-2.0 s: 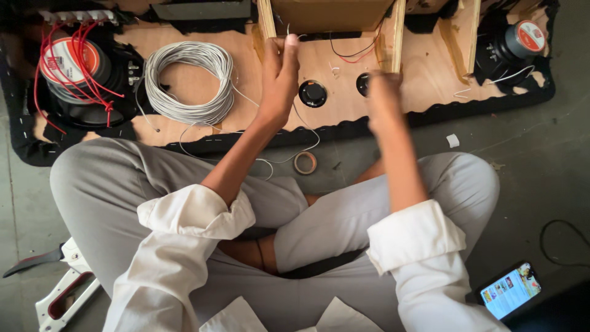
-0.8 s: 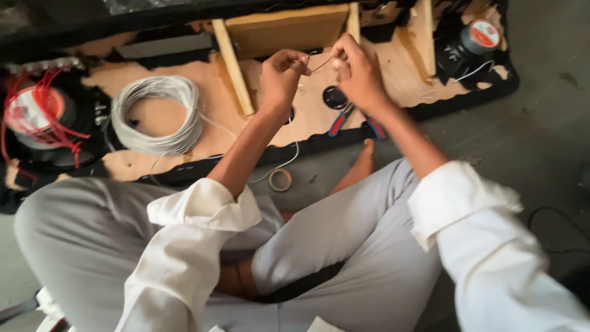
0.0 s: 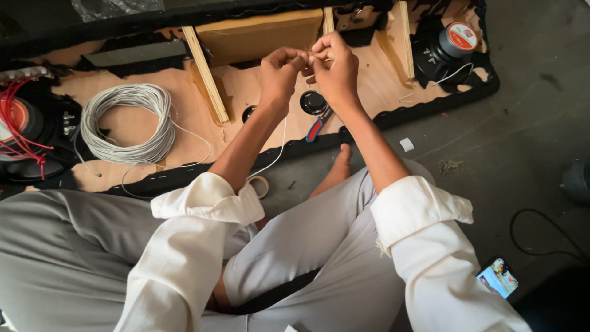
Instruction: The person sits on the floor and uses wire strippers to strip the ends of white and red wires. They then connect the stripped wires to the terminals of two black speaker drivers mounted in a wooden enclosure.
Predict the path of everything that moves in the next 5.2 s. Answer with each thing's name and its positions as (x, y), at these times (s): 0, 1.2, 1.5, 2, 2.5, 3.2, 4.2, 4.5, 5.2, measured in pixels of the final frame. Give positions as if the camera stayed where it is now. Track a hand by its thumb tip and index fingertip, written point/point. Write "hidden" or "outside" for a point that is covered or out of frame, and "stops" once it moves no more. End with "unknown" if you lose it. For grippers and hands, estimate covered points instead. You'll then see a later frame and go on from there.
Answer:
white wire: (304, 59) (305, 62) (301, 61) (295, 75) (281, 74) (277, 74) (283, 75) (282, 75) (286, 79)
thin red wire: (311, 55) hidden hidden (302, 60) (290, 61) (283, 55) (287, 54) stops
left hand: (302, 59)/(304, 58) (305, 67)/(309, 60) (300, 65)/(304, 57) (292, 80)/(296, 74) (281, 79)/(283, 73) (278, 80)/(280, 72) (283, 79)/(284, 72) stops
right hand: (311, 55)/(316, 47) (316, 65)/(316, 68) (318, 75)/(316, 65) (304, 75)/(304, 73) (300, 82)/(300, 73) (292, 83)/(294, 67) (295, 77)/(296, 81) (296, 79)/(303, 74) (298, 85)/(299, 82)

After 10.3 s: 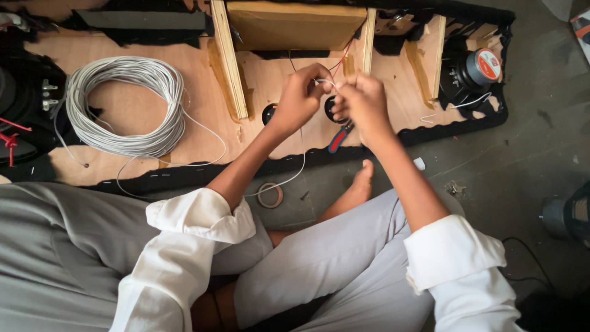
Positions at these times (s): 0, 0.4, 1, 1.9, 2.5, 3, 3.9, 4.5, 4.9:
white wire: (324, 81) (323, 78) (327, 80) (314, 90) (295, 105) (296, 63) (325, 70) (327, 75) (326, 81)
thin red wire: (339, 63) (340, 62) (341, 62) (346, 62) hidden hidden (351, 46) (342, 58) (348, 53)
thin black wire: (291, 61) (291, 61) (291, 61) (291, 61) (291, 61) (338, 60) (342, 56) (336, 64) (341, 62)
left hand: (326, 86)/(328, 82) (326, 82)/(328, 79) (328, 84)/(330, 80) (321, 87)/(325, 91) (310, 81)/(313, 84) (293, 57)/(298, 60) (330, 71)/(335, 74) (337, 76)/(339, 81) (333, 84)/(333, 81)
right hand: (340, 84)/(341, 90) (337, 86)/(339, 88) (337, 88)/(344, 89) (336, 85)/(338, 83) (348, 85)/(344, 78) (296, 68)/(293, 65) (331, 91)/(332, 81) (345, 80)/(345, 76) (341, 86)/(342, 85)

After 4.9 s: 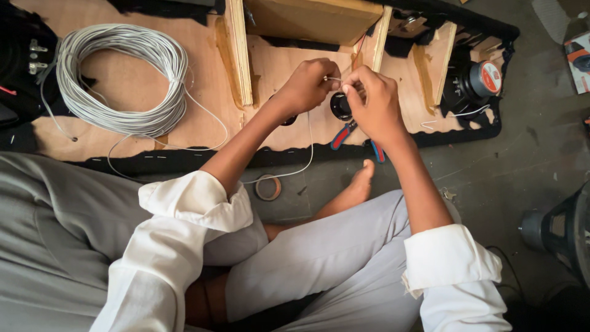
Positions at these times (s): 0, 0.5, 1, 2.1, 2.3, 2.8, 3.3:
white wire: (332, 78) (319, 67) (318, 78) (330, 70) stops
thin black wire: (351, 61) (342, 76) (352, 62) (348, 61) (349, 58) stops
left hand: (338, 82)/(338, 79) (327, 67)/(323, 73) (317, 70)/(319, 75) (341, 73)/(341, 75) (341, 70)/(343, 75) stops
right hand: (347, 86)/(349, 85) (341, 98)/(337, 89) (327, 92)/(327, 88) (343, 73)/(360, 61) stops

